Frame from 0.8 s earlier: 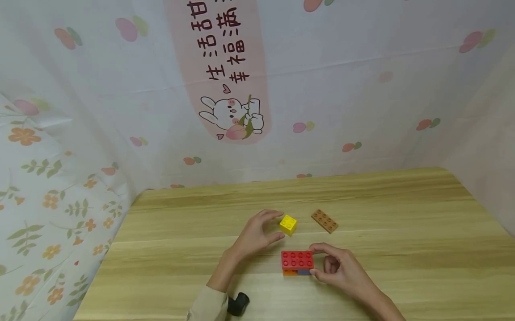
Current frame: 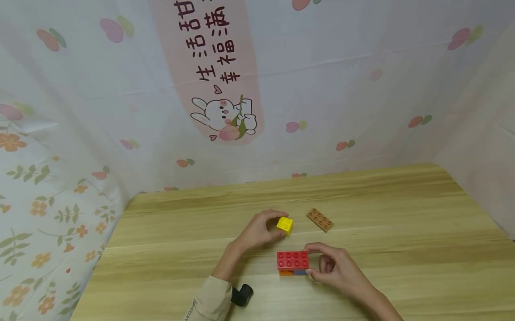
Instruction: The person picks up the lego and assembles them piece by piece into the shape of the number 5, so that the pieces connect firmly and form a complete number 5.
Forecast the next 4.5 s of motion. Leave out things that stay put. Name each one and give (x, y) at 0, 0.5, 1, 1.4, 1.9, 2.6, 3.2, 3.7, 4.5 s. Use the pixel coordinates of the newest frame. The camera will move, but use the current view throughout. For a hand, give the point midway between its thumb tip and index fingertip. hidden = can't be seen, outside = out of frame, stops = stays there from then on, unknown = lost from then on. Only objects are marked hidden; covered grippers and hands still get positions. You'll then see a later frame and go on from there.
yellow square lego brick: (284, 225) (282, 226) (282, 226) (281, 226) (278, 225) (277, 231) (277, 237) (280, 240) (280, 248)
left hand: (290, 226) (288, 228) (289, 228) (286, 227) (284, 228) (283, 233) (284, 239) (287, 243) (287, 252)

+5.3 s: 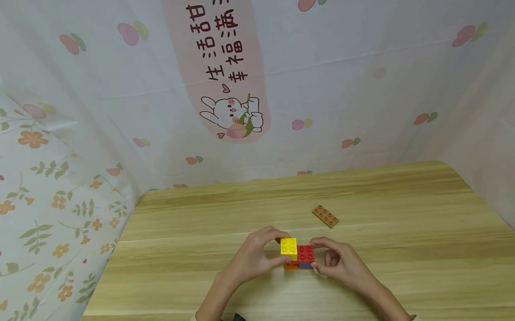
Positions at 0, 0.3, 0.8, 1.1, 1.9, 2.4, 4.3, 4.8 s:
left hand: (295, 252) (296, 252) (296, 252) (296, 251) (295, 250) (289, 241) (289, 248) (288, 248)

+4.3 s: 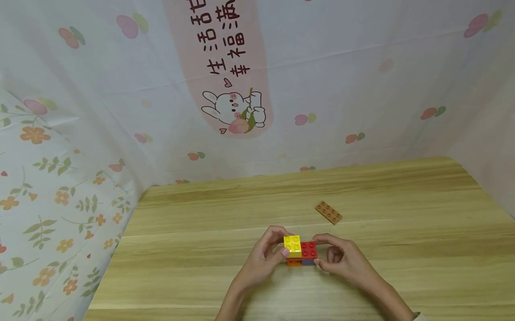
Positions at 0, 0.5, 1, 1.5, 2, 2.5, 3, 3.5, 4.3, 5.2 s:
right hand: (316, 253) (316, 253) (316, 253) (316, 253) (316, 253) (316, 254) (316, 253) (316, 253) (318, 253) (325, 244)

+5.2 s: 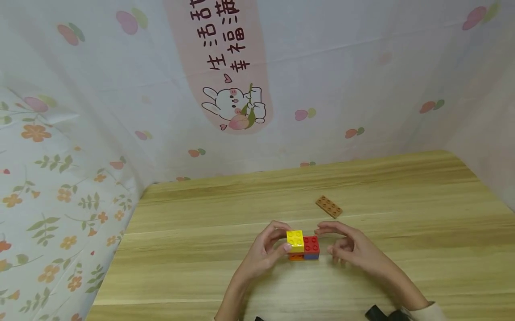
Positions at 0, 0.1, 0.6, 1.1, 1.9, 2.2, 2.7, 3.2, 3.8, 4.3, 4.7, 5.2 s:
tan flat lego plate: (328, 207) (328, 207) (328, 207) (328, 207) (327, 209) (327, 209) (329, 208) (326, 207) (321, 205) (318, 206) (312, 211) (306, 220)
left hand: (294, 239) (294, 239) (297, 239) (297, 239) (297, 238) (295, 237) (292, 233) (287, 225) stops
right hand: (326, 237) (332, 231) (346, 209) (338, 210) (337, 213) (338, 211) (340, 208) (338, 209) (334, 207) (331, 209) (326, 214) (319, 222)

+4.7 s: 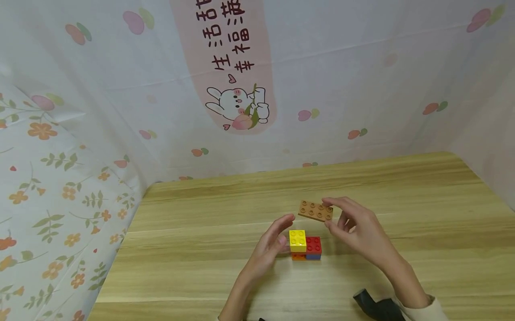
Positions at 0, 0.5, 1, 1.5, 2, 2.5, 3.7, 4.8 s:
tan flat lego plate: (315, 211) (310, 220) (306, 229) (305, 235) stops
right hand: (328, 214) (321, 223) (318, 230) (316, 236) (316, 240) stops

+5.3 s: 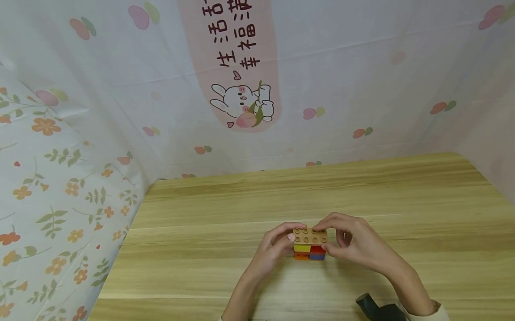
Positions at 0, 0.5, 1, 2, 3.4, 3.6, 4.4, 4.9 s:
right hand: (322, 240) (322, 240) (323, 240) (333, 239) (335, 261) (334, 259) (334, 255) (333, 250)

